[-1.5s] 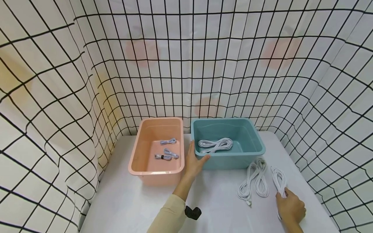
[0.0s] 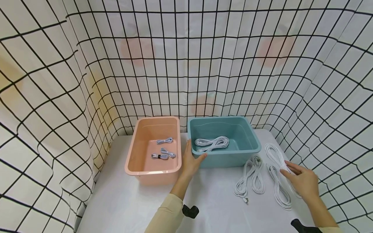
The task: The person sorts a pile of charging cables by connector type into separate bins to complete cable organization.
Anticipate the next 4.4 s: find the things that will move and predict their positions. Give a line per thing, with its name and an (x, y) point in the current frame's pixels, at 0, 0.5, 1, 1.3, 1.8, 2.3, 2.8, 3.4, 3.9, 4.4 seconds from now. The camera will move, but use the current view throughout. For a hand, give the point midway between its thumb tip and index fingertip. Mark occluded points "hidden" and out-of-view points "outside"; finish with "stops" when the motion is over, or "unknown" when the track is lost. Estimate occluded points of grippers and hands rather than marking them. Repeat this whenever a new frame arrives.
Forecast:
coiled white cable: (283, 165) (272, 150) (256, 139) (251, 135) (243, 130) (232, 125) (217, 124) (214, 139) stops
right hand: (284, 166) (274, 151) (260, 140) (256, 136) (249, 131) (238, 126) (224, 122) (220, 123) (226, 125) (233, 127)

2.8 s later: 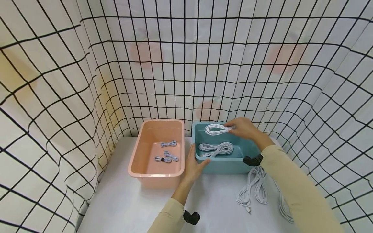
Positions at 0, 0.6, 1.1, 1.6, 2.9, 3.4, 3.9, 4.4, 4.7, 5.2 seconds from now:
coiled white cable: (222, 129) (219, 145) stops
coiled white cable: (283, 202) (283, 202) (283, 202) (283, 202) (283, 202) (283, 202) (282, 194) (285, 195) (286, 197) (295, 188)
right hand: (229, 127) (225, 128) (232, 130) (239, 132) (264, 146) (280, 169) (282, 193) (286, 194) (287, 194) (298, 187)

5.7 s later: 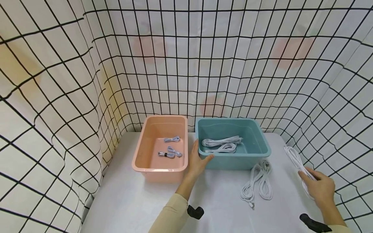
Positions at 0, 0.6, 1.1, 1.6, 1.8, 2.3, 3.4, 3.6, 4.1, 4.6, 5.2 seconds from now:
coiled white cable: (302, 169) (281, 143) (272, 138) (260, 132) (255, 130) (240, 126) (225, 145) stops
right hand: (304, 169) (283, 144) (275, 139) (264, 134) (259, 131) (245, 127) (238, 124) (239, 125) (249, 129) (262, 138) (271, 155)

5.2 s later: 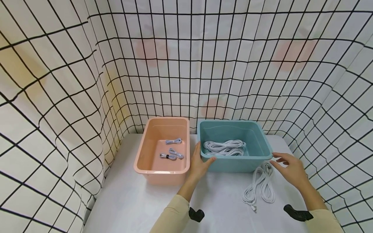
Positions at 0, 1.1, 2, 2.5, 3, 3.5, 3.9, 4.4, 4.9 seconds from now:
coiled white cable: (267, 183) (268, 182) (273, 183) (275, 183) (283, 180) (286, 172) (289, 164) (289, 146) (268, 132)
right hand: (273, 158) (269, 185) (277, 187) (280, 187) (287, 183) (291, 177) (296, 170) (297, 153) (278, 137)

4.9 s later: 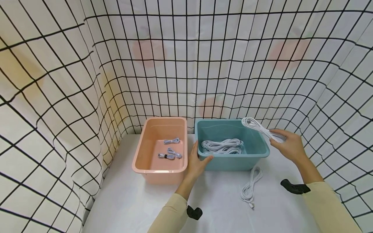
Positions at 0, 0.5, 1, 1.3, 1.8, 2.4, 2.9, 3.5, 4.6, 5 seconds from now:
coiled white cable: (263, 130) (250, 126) (234, 124) (230, 127) (227, 148) stops
right hand: (273, 135) (260, 129) (246, 125) (242, 121) (245, 121) (247, 126) (254, 133) (262, 148) (256, 179) (256, 182)

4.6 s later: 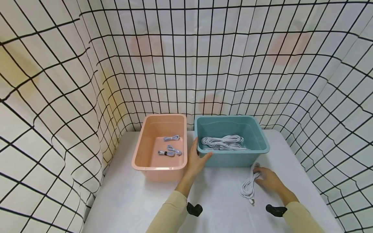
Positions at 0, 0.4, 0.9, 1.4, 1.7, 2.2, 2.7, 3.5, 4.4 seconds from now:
coiled white cable with protruding plug: (251, 182) (250, 181) (250, 181) (251, 177) (251, 174) (250, 169) (249, 161) (237, 138) hidden
right hand: (256, 175) (256, 178) (257, 180) (260, 176) (260, 173) (259, 169) (260, 161) (248, 139) unknown

